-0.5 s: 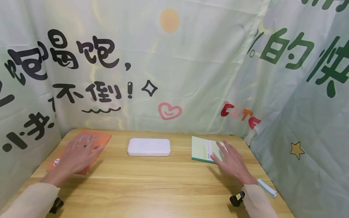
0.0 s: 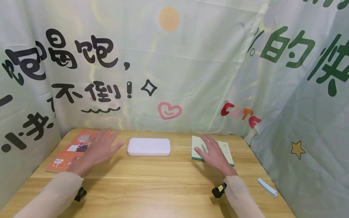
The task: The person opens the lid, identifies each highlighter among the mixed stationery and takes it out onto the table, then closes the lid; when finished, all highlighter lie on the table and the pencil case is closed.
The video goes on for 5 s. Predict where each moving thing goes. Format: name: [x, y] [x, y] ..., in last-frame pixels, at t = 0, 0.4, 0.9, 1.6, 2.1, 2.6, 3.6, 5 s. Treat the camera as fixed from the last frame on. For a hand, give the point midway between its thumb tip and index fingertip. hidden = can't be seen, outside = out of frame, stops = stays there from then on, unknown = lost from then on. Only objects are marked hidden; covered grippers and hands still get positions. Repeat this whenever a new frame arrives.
white pencil case: [149, 147] [149, 147] [150, 147] [150, 148] [151, 155] [153, 162] stops
left hand: [123, 137] [134, 139] [139, 144] [138, 147] [138, 156] [138, 163] [141, 165] [140, 161]
right hand: [201, 142] [186, 142] [171, 145] [168, 150] [170, 158] [172, 166] [168, 165] [169, 163]

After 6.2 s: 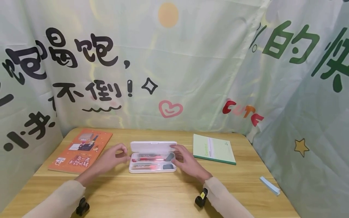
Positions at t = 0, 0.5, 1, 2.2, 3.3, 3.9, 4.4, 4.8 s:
pink highlighter: [147, 168] [147, 168] [147, 168] [147, 167] [146, 183] stops
left hand: [131, 156] [140, 158] [141, 158] [139, 159] stops
right hand: [173, 153] [174, 152] [171, 152] [160, 166] [159, 186] [158, 186] [160, 173] [159, 169]

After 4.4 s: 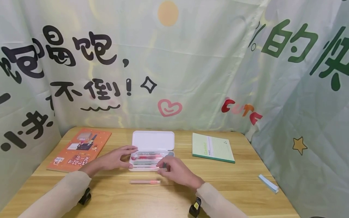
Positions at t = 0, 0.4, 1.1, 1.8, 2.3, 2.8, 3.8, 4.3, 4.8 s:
pink highlighter: [146, 166] [146, 166] [146, 166] [146, 166] [151, 163] [154, 175] [145, 191] stops
right hand: [159, 172] [159, 168] [159, 171] [159, 169] [163, 165] [166, 177] [158, 195] [159, 194] [159, 188]

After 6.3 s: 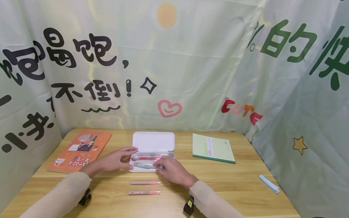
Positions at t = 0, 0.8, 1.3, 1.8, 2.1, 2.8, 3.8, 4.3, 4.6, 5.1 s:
gray-green highlighter: [147, 166] [148, 166] [150, 171] [146, 190] [143, 200] [143, 206] stops
right hand: [157, 169] [158, 167] [160, 174] [158, 191] [156, 201] [155, 208] [157, 196] [165, 162] [165, 156] [163, 158]

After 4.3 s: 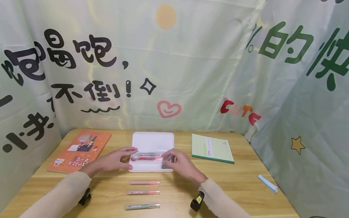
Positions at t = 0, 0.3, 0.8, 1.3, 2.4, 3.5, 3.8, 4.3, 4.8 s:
pink highlighter: [151, 157] [151, 157] [151, 157] [151, 157] [152, 154] [182, 175] [182, 179] stops
right hand: [164, 162] [164, 156] [163, 158] [163, 157] [164, 156] [194, 175] [194, 180] [194, 182] [195, 183]

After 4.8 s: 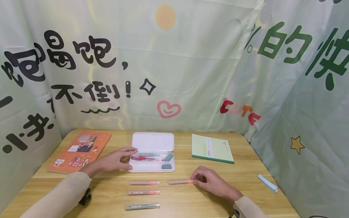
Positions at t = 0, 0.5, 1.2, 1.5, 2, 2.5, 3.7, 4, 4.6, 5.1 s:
gray-green highlighter: [151, 155] [151, 155] [151, 155] [151, 155] [151, 155] [150, 155] [151, 156] [152, 156] [163, 149] [181, 158]
right hand: [195, 183] [195, 183] [189, 170] [178, 161] [163, 156] [161, 157] [161, 160] [161, 158] [174, 151] [191, 160]

